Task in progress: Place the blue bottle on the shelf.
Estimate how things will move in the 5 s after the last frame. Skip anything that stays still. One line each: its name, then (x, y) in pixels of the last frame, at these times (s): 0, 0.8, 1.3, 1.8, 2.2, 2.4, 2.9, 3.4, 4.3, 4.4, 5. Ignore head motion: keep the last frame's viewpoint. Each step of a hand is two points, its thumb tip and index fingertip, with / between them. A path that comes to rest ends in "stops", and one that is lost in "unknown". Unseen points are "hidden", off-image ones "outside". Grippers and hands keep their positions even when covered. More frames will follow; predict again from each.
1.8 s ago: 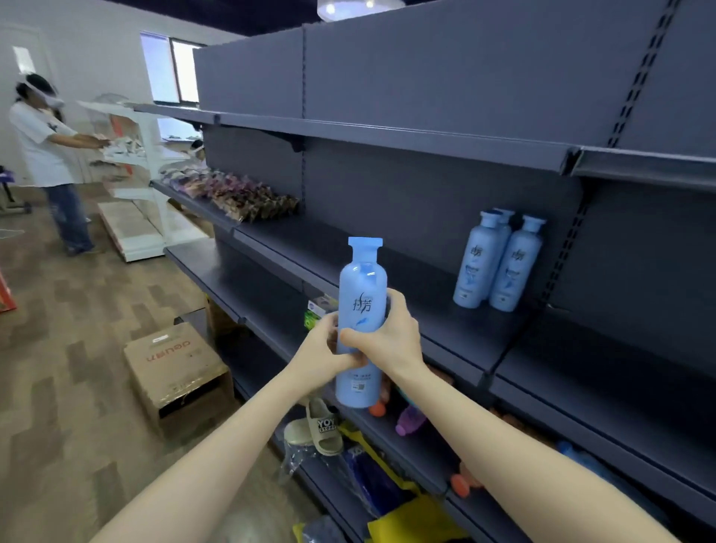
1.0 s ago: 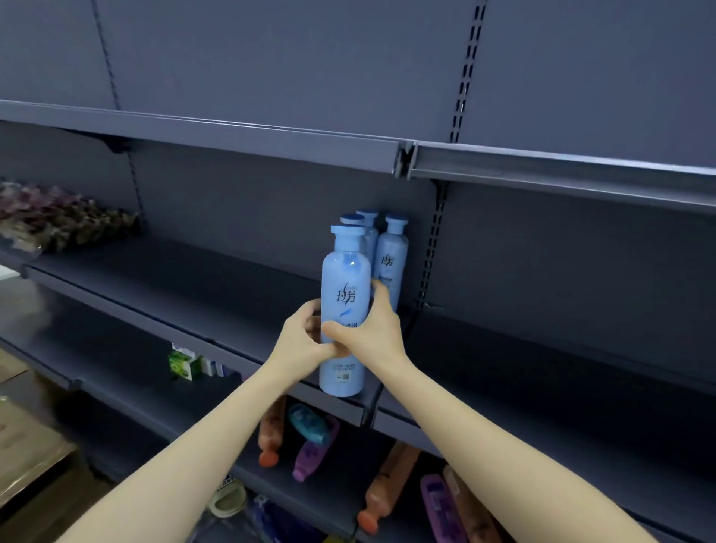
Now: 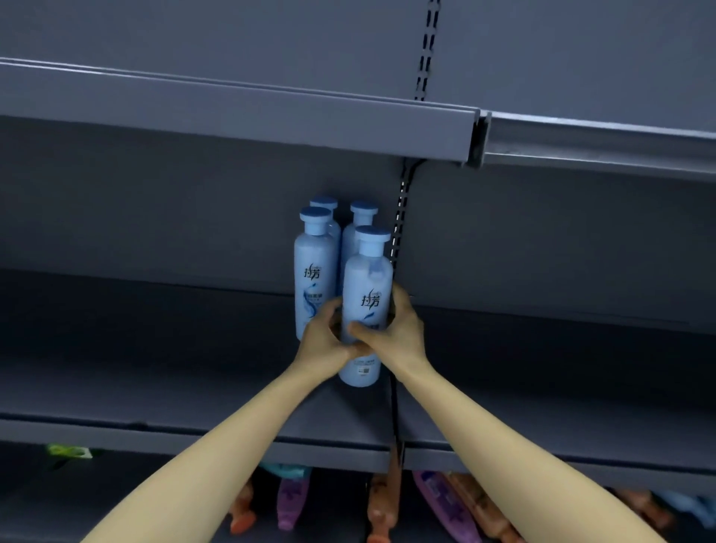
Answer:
light blue shampoo bottle: (365, 310) (361, 305) (357, 293) (354, 284) stops
left hand: (375, 346)/(356, 304) (324, 323)/(309, 296) (329, 328)/(303, 281) (333, 327)/(305, 277) (327, 328)/(308, 288) (325, 329)/(307, 288) (319, 330)/(306, 298) (304, 357)/(298, 333) (331, 518)/(314, 475) outside/(314, 515) outside
right hand: (350, 328)/(375, 281) (347, 355)/(370, 316) (340, 341)/(363, 312) (334, 330)/(358, 307) (335, 329)/(359, 306) (335, 330)/(357, 306) (338, 337)/(363, 313) (340, 359)/(361, 335) outside/(403, 500) outside/(412, 539) outside

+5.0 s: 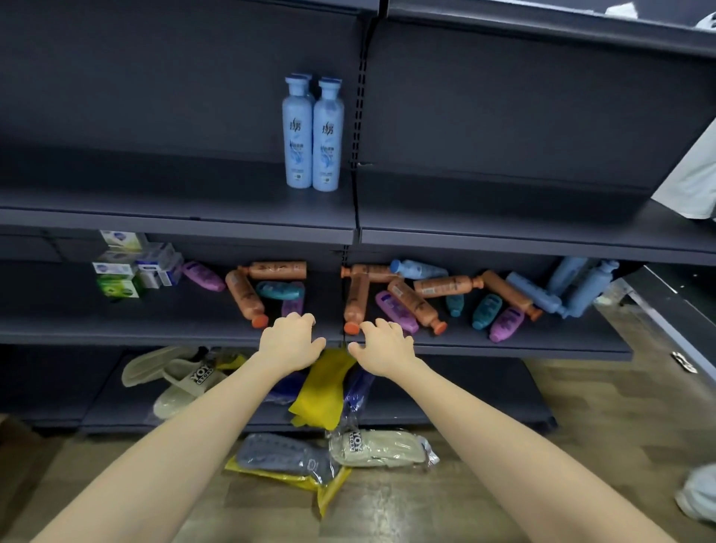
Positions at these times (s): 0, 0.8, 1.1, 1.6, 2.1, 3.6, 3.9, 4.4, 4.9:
left hand: (323, 335)/(311, 318) (388, 380)/(383, 367) (445, 396)/(440, 379) (546, 391)/(533, 371) (594, 415)/(580, 394) (578, 332)/(566, 325) (584, 326)/(571, 319) (599, 328)/(581, 320) (587, 339)/(568, 331)
right hand: (352, 341)/(363, 330) (431, 401)/(444, 397) (489, 429)/(503, 428) (601, 421)/(608, 419) (649, 438)/(652, 438) (614, 347)/(620, 351) (620, 341)/(624, 343) (630, 332)/(630, 332) (612, 327)/(607, 323)

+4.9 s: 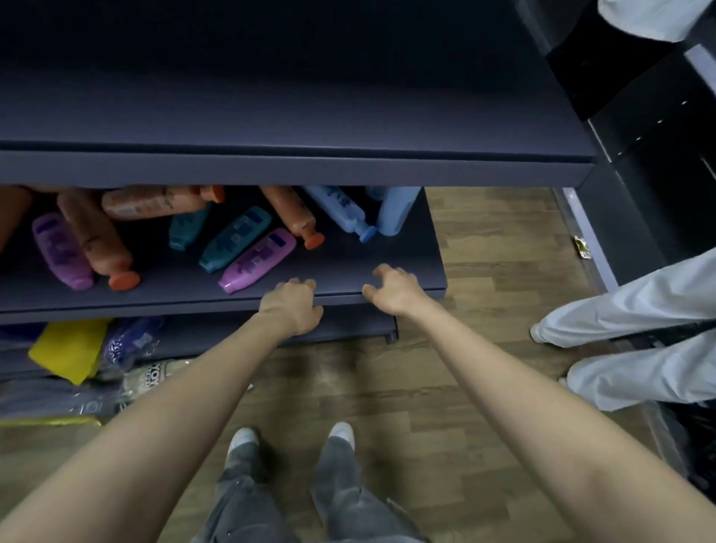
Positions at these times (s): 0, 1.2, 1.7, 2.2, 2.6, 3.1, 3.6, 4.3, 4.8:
light blue shampoo bottle: (338, 207) (338, 207) (338, 207) (338, 207) (332, 201) (342, 213) (357, 250) (349, 272) (252, 320)
left hand: (319, 304)/(309, 285) (338, 298)/(332, 277) (341, 278)/(337, 254) (338, 269)/(337, 247) (340, 270)/(339, 249) (338, 273)/(339, 253) (324, 269)/(324, 253) (213, 320)/(210, 299) (99, 408)/(92, 372)
right hand: (362, 284)/(375, 269) (373, 294)/(381, 282) (370, 263)/(376, 246) (350, 251)/(352, 228) (357, 246)/(349, 237) (357, 258)/(357, 252) (376, 299)/(372, 289) (345, 255)/(344, 246) (241, 305)/(229, 287)

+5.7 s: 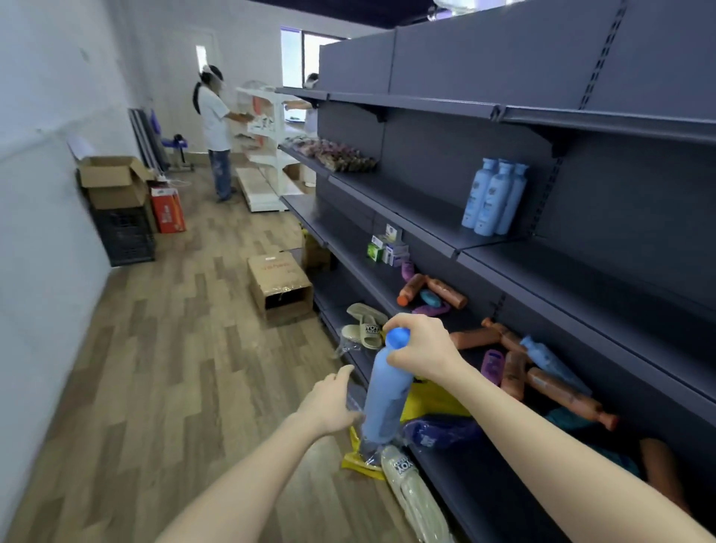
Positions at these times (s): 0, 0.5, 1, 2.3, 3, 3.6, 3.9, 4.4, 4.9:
light blue shampoo bottle: (388, 387) (383, 327) (451, 317) (466, 324) (357, 336) (323, 299) (326, 288) (332, 256) (332, 241)
left hand: (365, 413)/(351, 360) (400, 396)/(354, 314) (480, 383)/(427, 309) (497, 381)/(434, 329) (381, 370)/(345, 335) (333, 328)/(316, 300) (337, 313)/(320, 288) (343, 275)/(326, 258) (341, 260)/(326, 246)
right hand: (394, 352)/(381, 328) (383, 277)/(386, 246) (459, 232)/(470, 200) (454, 319)/(474, 292) (361, 324)/(355, 318) (316, 305)/(320, 291) (320, 292)/(327, 274) (326, 259)/(332, 246) (326, 244)/(331, 231)

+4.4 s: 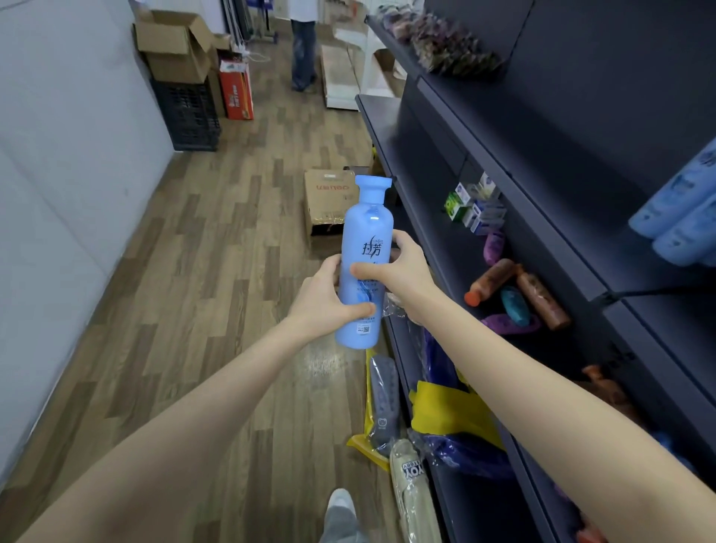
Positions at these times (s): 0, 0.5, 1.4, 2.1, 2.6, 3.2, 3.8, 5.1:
light blue shampoo bottle: (365, 263) (380, 223) (332, 174) (297, 141) (321, 142) (401, 112) (487, 89) (640, 159)
left hand: (374, 308)/(356, 262) (385, 264)/(368, 227) (340, 211)/(327, 183) (303, 174)/(299, 151) (324, 173)/(322, 151) (399, 144)/(402, 119) (474, 113)/(490, 99) (609, 196)/(644, 170)
right hand: (351, 271)/(371, 241) (365, 230)/(382, 203) (322, 183)/(335, 164) (291, 149)/(304, 135) (315, 149)/(329, 137) (393, 117)/(411, 104) (479, 95)/(503, 84) (627, 159)/(665, 155)

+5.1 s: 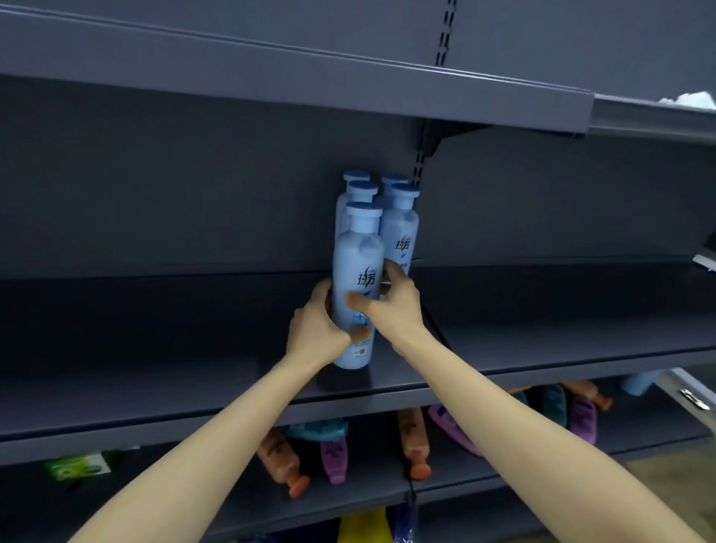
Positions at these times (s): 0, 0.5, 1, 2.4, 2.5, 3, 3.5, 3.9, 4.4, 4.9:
light blue shampoo bottle: (357, 288) (365, 271) (362, 266) (363, 269) (363, 269) (363, 269) (363, 269) (363, 269) hidden hidden
left hand: (369, 329)/(343, 284) (373, 318)/(350, 265) (375, 319)/(345, 268) (360, 346)/(352, 305) (359, 354)/(352, 310) (372, 443)/(372, 391) (431, 509)/(429, 463) outside/(535, 493) outside/(693, 526) outside
right hand: (347, 295)/(364, 270) (357, 303)/(370, 270) (351, 313)/(366, 281) (369, 337)/(369, 312) (367, 345)/(369, 318) (385, 440)/(398, 400) (505, 531)/(519, 480) outside outside outside

